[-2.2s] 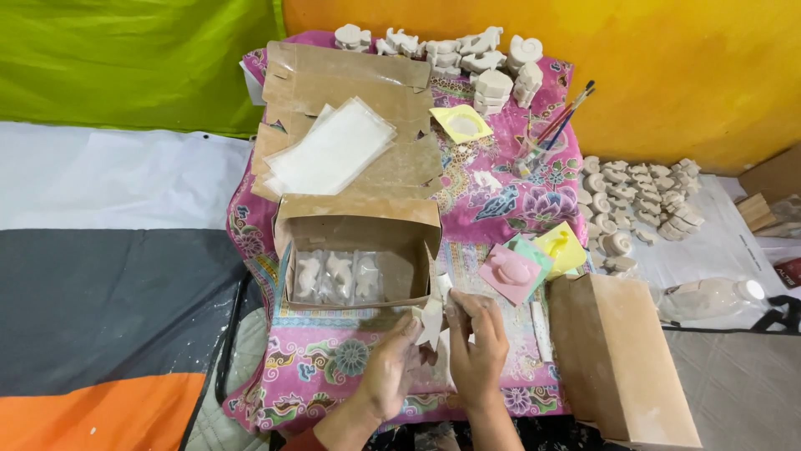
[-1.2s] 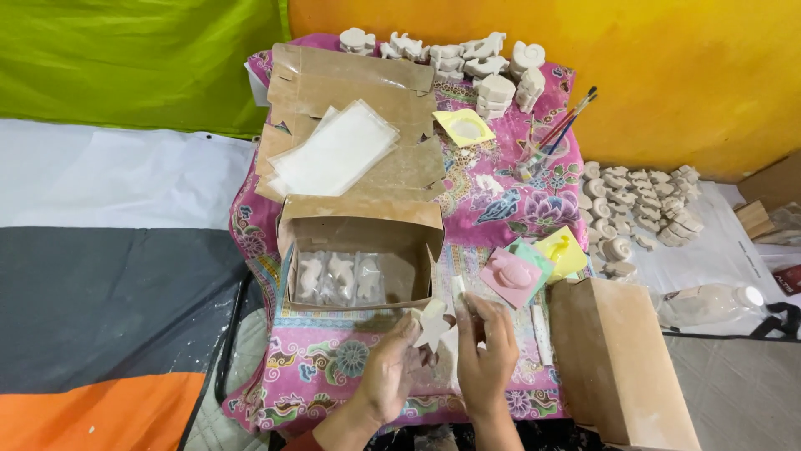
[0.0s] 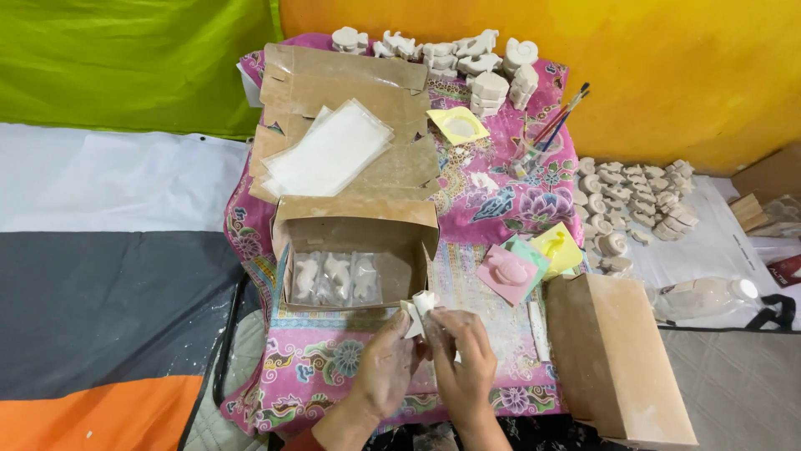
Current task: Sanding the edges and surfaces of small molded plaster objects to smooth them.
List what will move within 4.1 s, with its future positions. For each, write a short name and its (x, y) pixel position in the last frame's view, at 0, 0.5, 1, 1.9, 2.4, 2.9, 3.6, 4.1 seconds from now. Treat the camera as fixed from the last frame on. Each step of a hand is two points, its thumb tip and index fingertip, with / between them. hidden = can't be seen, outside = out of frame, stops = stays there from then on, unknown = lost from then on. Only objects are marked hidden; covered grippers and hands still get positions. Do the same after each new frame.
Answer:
white plaster star: (416, 318) (417, 322) (408, 316) (417, 329) (411, 308) (412, 316) (391, 299) (402, 311)
rolled white sandpaper strip: (424, 306) (424, 305) (424, 310) (426, 309) (473, 305) (429, 302) (444, 318) (432, 324)
left hand: (406, 314)/(431, 313) (419, 330)/(436, 307) (403, 321)/(418, 294) (421, 333)/(430, 304) (385, 300)/(419, 296) (405, 313)/(411, 284) (382, 299)/(380, 266) (393, 313)/(394, 270)
right hand: (432, 329)/(433, 315) (439, 325)/(447, 310) (439, 334)/(446, 314) (438, 328)/(445, 309) (485, 310)/(482, 296) (442, 322)/(442, 302) (461, 329)/(468, 310) (438, 332)/(437, 318)

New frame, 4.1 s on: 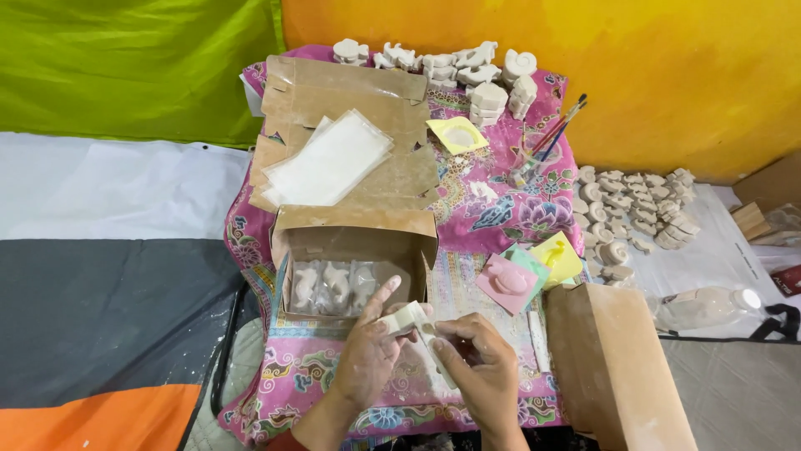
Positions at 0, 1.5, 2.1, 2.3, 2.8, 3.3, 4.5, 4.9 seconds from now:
white plaster star: (400, 321) (421, 337) (411, 329) (407, 326) (402, 315) (410, 320) stops
rolled white sandpaper strip: (429, 335) (434, 314) (433, 314) (426, 315) (452, 307) (413, 332) (425, 327) (426, 329)
left hand: (391, 323)/(393, 280) (411, 341)/(416, 299) (401, 327)/(414, 307) (397, 330)/(408, 304) (375, 302)/(397, 294) (406, 320)/(417, 319) (400, 309)/(411, 319) (398, 313)/(411, 321)
right hand: (435, 344)/(435, 329) (445, 330)/(443, 318) (446, 332)/(445, 323) (432, 339)/(432, 330) (462, 323)/(463, 313) (430, 336)/(429, 328) (441, 331)/(438, 321) (425, 340)/(438, 325)

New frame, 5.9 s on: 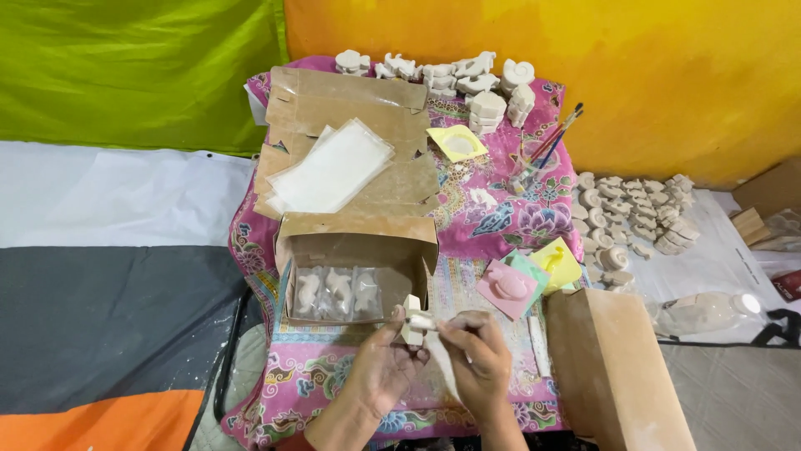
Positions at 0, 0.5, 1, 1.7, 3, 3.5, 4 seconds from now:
rolled white sandpaper strip: (427, 324) (434, 314) (429, 315) (437, 313) (432, 315) (437, 314) (436, 308)
left hand: (402, 314)/(416, 320) (406, 310)/(420, 312) (410, 320)/(400, 302) (406, 318)/(400, 305) (411, 320)/(412, 308) (409, 319)/(407, 317) (411, 322)/(416, 318)

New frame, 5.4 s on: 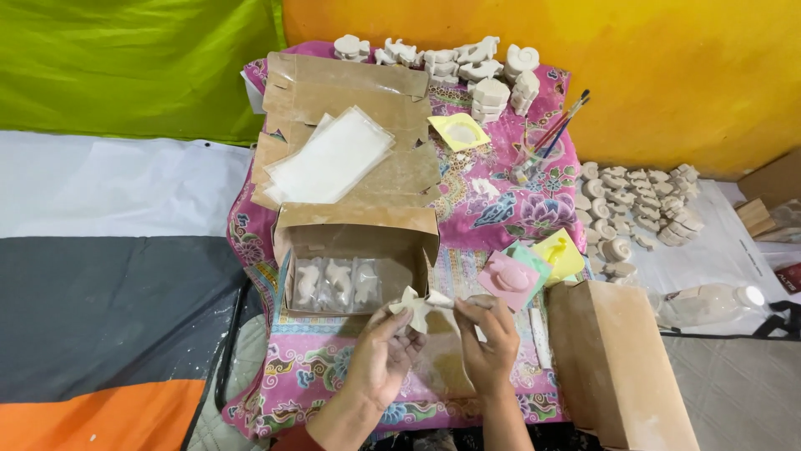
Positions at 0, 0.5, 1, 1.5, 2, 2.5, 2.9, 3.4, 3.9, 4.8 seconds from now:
rolled white sandpaper strip: (442, 301) (420, 312) (452, 294) (418, 311) (418, 312) (450, 294) (427, 307) (445, 296) (404, 322) (469, 319)
left hand: (408, 315)/(408, 307) (411, 317)/(406, 303) (400, 311)/(397, 306) (407, 316)/(400, 310) (407, 316)/(405, 307) (393, 308)/(396, 306) (376, 304)/(424, 302) (385, 303)/(417, 302) (384, 300)/(426, 293) (392, 290)/(420, 276)
right hand: (455, 310)/(456, 304) (437, 323)/(434, 317) (463, 310)/(463, 305) (433, 319)/(434, 315) (437, 319)/(437, 318) (458, 313)/(460, 310) (431, 324)/(432, 316) (447, 315)/(453, 306) (410, 346)/(412, 334) (494, 340)/(484, 329)

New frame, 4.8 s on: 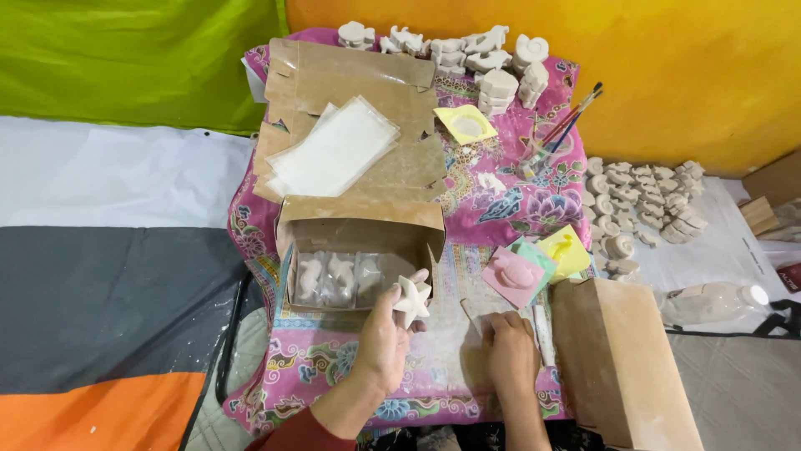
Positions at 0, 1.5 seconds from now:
white plaster star: (412, 301) (400, 269)
left hand: (395, 289)/(424, 275) (534, 336)/(514, 265)
right hand: (497, 339)/(486, 328) (518, 272)/(501, 274)

